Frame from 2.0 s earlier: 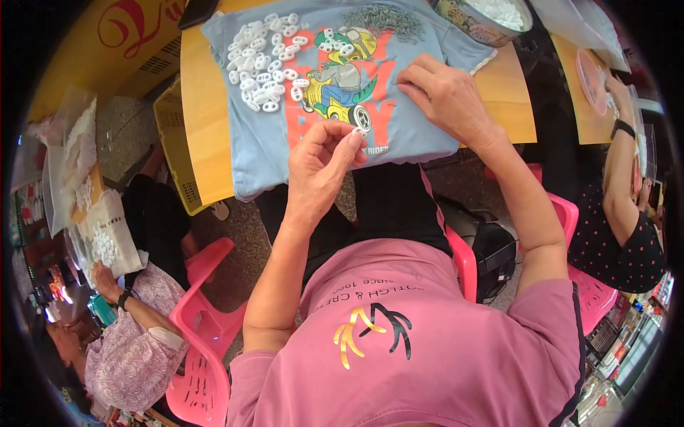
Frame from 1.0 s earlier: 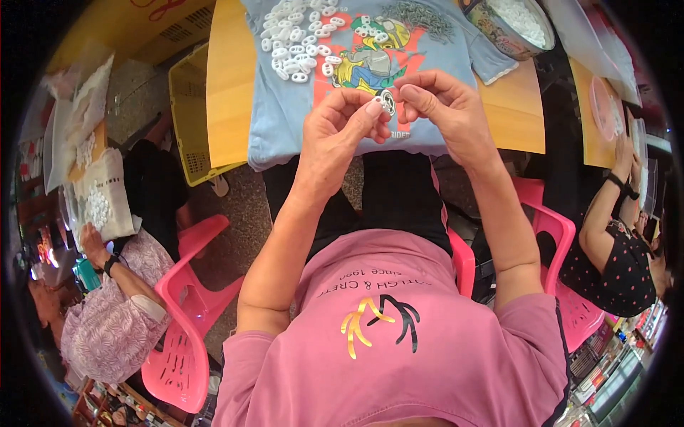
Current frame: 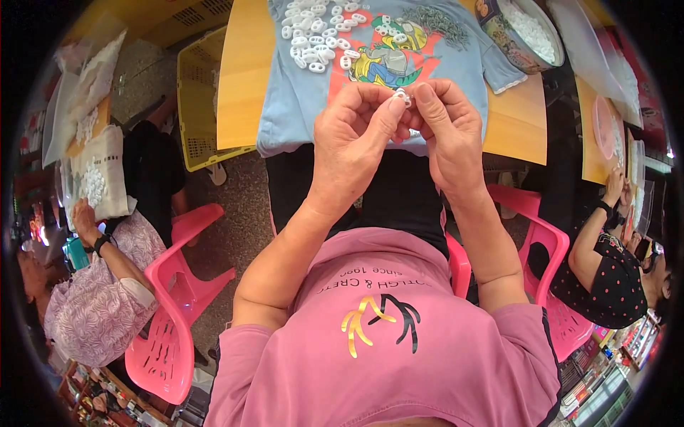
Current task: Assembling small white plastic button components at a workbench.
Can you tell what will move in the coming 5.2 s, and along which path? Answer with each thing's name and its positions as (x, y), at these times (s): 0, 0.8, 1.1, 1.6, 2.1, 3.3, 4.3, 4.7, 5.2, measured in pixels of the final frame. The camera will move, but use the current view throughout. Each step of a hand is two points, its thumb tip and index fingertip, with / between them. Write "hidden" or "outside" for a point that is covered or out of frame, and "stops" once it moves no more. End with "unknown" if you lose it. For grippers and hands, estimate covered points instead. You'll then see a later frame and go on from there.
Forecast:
small white plastic button insert: (402, 96) (396, 95) (380, 96) (385, 103) (384, 104) (353, 89) (375, 86) (363, 88) (371, 90)
white oval two-hole button shell: hidden hidden hidden hidden hidden hidden (389, 71) (393, 84) (400, 75)
left hand: (399, 102)/(397, 101) (396, 104)/(393, 104) (379, 100)/(379, 103) (382, 106)/(382, 108) (383, 108)/(380, 109) (351, 92)/(352, 94) (373, 91)/(375, 87) (359, 91)/(364, 87) (366, 94)/(368, 94)
right hand: (422, 93)/(411, 95) (409, 96)/(403, 95) (397, 92)/(390, 91) (402, 109)/(407, 98) (394, 112)/(399, 111) (404, 43)/(404, 40) (403, 70)/(386, 56) (404, 93)/(388, 72) (408, 80)/(396, 63)

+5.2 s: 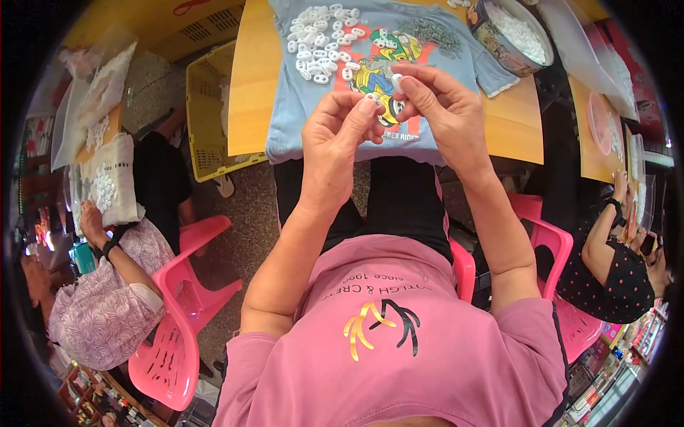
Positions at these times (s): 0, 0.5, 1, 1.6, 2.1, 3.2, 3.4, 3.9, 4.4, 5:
white oval two-hole button shell: (398, 82) (391, 89) (389, 91) (380, 94) (372, 99) (344, 123) (336, 120) hidden hidden hidden
small white plastic button insert: hidden hidden hidden hidden hidden hidden hidden hidden (395, 42) (386, 94)
left hand: (367, 100)/(369, 101) (372, 104)/(374, 106) (371, 104)/(371, 106) (369, 105)/(369, 106) (366, 105)/(368, 111) (339, 126)/(368, 114) (330, 120)/(354, 108) (213, 90)/(196, 80) (330, 95)/(329, 79) (387, 107)/(382, 90)
right hand: (404, 87)/(394, 72) (402, 90)/(388, 76) (403, 93)/(388, 78) (395, 100)/(384, 81) (384, 105)/(373, 89) (358, 128)/(372, 69) (353, 123)/(359, 71) (418, 57)/(417, 51) (398, 46)/(399, 48) (403, 95)/(388, 101)

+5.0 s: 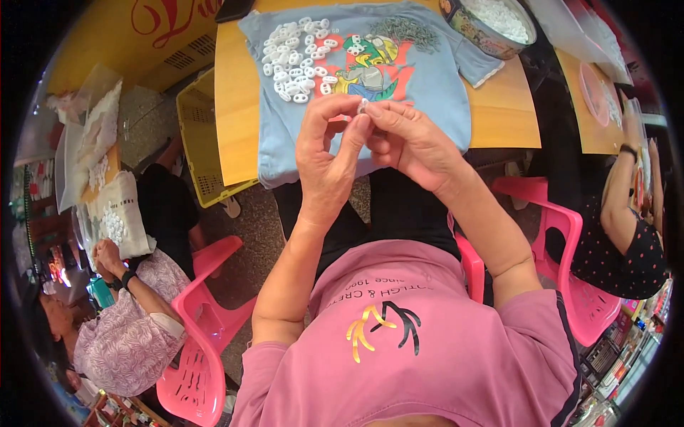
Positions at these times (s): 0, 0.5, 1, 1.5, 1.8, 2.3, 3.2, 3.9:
small white plastic button insert: (362, 107) (372, 137) (371, 136) (364, 133) (360, 133) (360, 134) (372, 121) (372, 130)
left hand: (365, 120)/(358, 103) (371, 145)/(370, 137) (368, 140)/(369, 138) (363, 135)/(363, 134) (356, 136)/(357, 134) (358, 136)/(359, 136) (370, 126)/(370, 123) (374, 138)/(371, 137)
right hand: (379, 105)/(365, 114) (383, 143)/(380, 138) (416, 104)/(416, 99) (416, 92)/(416, 86) (422, 91)/(422, 83) (410, 95)/(413, 90) (390, 114)/(381, 114) (386, 129)/(380, 124)

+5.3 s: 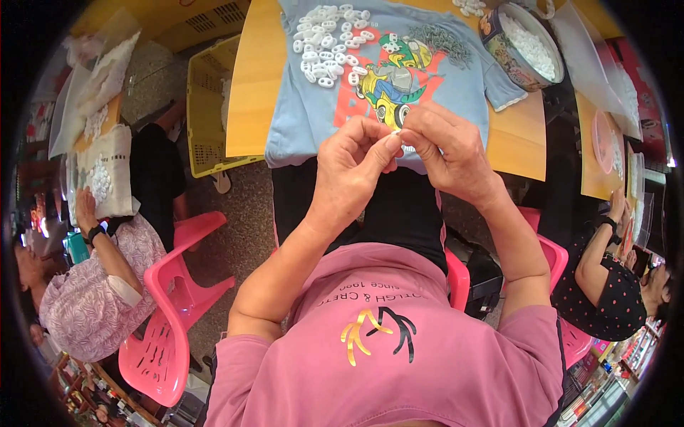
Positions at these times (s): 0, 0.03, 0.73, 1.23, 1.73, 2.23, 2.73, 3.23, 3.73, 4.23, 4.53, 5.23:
small white plastic button insert: (397, 132) (396, 131) (337, 119) (347, 105) (374, 113) (376, 114) (382, 114) (383, 114) (388, 118) (391, 121) (399, 126) (394, 122)
white oval two-hole button shell: (360, 70) (360, 70) (357, 69) (368, 84) (385, 90) (391, 99) (399, 108) (399, 108) (403, 110) (408, 115) (413, 118) (409, 113)
left hand: (397, 137)/(393, 140) (396, 136)/(393, 140) (335, 122)/(337, 123) (349, 111)/(350, 106) (372, 121)/(375, 113) (373, 120)/(375, 113) (381, 117)/(380, 116) (383, 117)/(382, 116) (389, 121)/(387, 123) (393, 126)/(390, 125) (400, 131)/(394, 129) (395, 126)/(387, 125)
right hand: (407, 133)/(413, 128) (406, 133)/(412, 128) (366, 71)/(366, 62) (381, 87)/(371, 79) (395, 102)/(396, 85) (398, 105)/(387, 94) (411, 109)/(392, 97) (413, 109)/(395, 94) (419, 109)/(402, 97) (419, 118)/(407, 102) (429, 116)/(416, 101) (423, 115)/(407, 101)

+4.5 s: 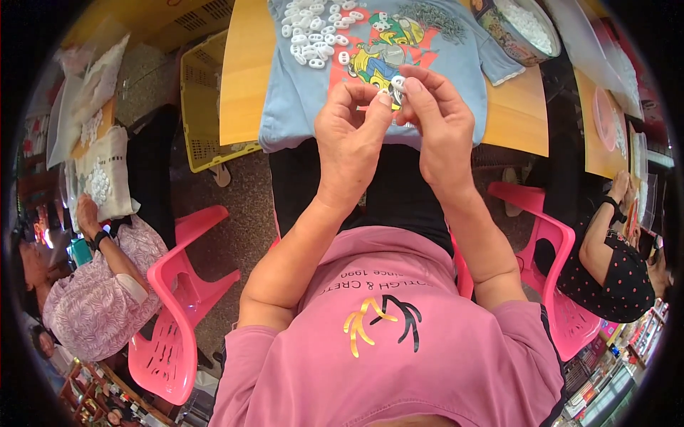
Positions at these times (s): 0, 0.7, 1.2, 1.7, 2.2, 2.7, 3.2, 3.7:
small white plastic button insert: (385, 92) (379, 89) (378, 88) (375, 88) (374, 83) (369, 81) (372, 83) (372, 111)
white oval two-hole button shell: (399, 83) (394, 80) (395, 79) (393, 78) (396, 74) (416, 72) (421, 70) (427, 68)
left hand: (386, 96)/(380, 96) (380, 91)/(374, 93) (379, 92)/(375, 94) (376, 90)/(372, 92) (375, 86)/(370, 88) (369, 83)/(370, 86) (370, 87)/(369, 92) (373, 114)/(365, 117)
right hand: (414, 81)/(401, 69) (408, 80)/(392, 70) (405, 80)/(395, 69) (403, 81)/(395, 67) (406, 77)/(395, 64) (422, 68)/(424, 60) (399, 86)/(399, 74) (384, 107)/(385, 114)

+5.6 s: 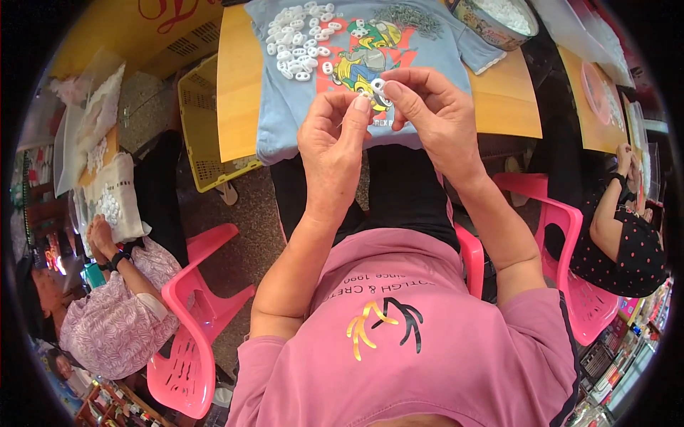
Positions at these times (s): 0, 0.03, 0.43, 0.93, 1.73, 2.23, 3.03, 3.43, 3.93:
white oval two-hole button shell: (379, 86) (379, 86) (375, 90) (367, 92) (352, 116) (339, 111) hidden hidden hidden
small white plastic button insert: hidden hidden hidden hidden hidden hidden hidden (358, 78) (385, 83)
left hand: (366, 100)/(365, 98) (365, 100)/(364, 99) (362, 100)/(365, 103) (361, 103)/(363, 107) (352, 125)/(375, 110) (337, 115)/(356, 100) (213, 99)/(200, 89) (356, 98)/(353, 89) (383, 94)/(381, 85)
right hand: (391, 90)/(383, 80) (390, 91)/(383, 80) (385, 95)/(382, 81) (381, 96)/(376, 84) (371, 117)/(371, 73) (358, 110)/(354, 74) (362, 41)/(360, 31) (364, 74)/(358, 69) (397, 81)/(390, 78)

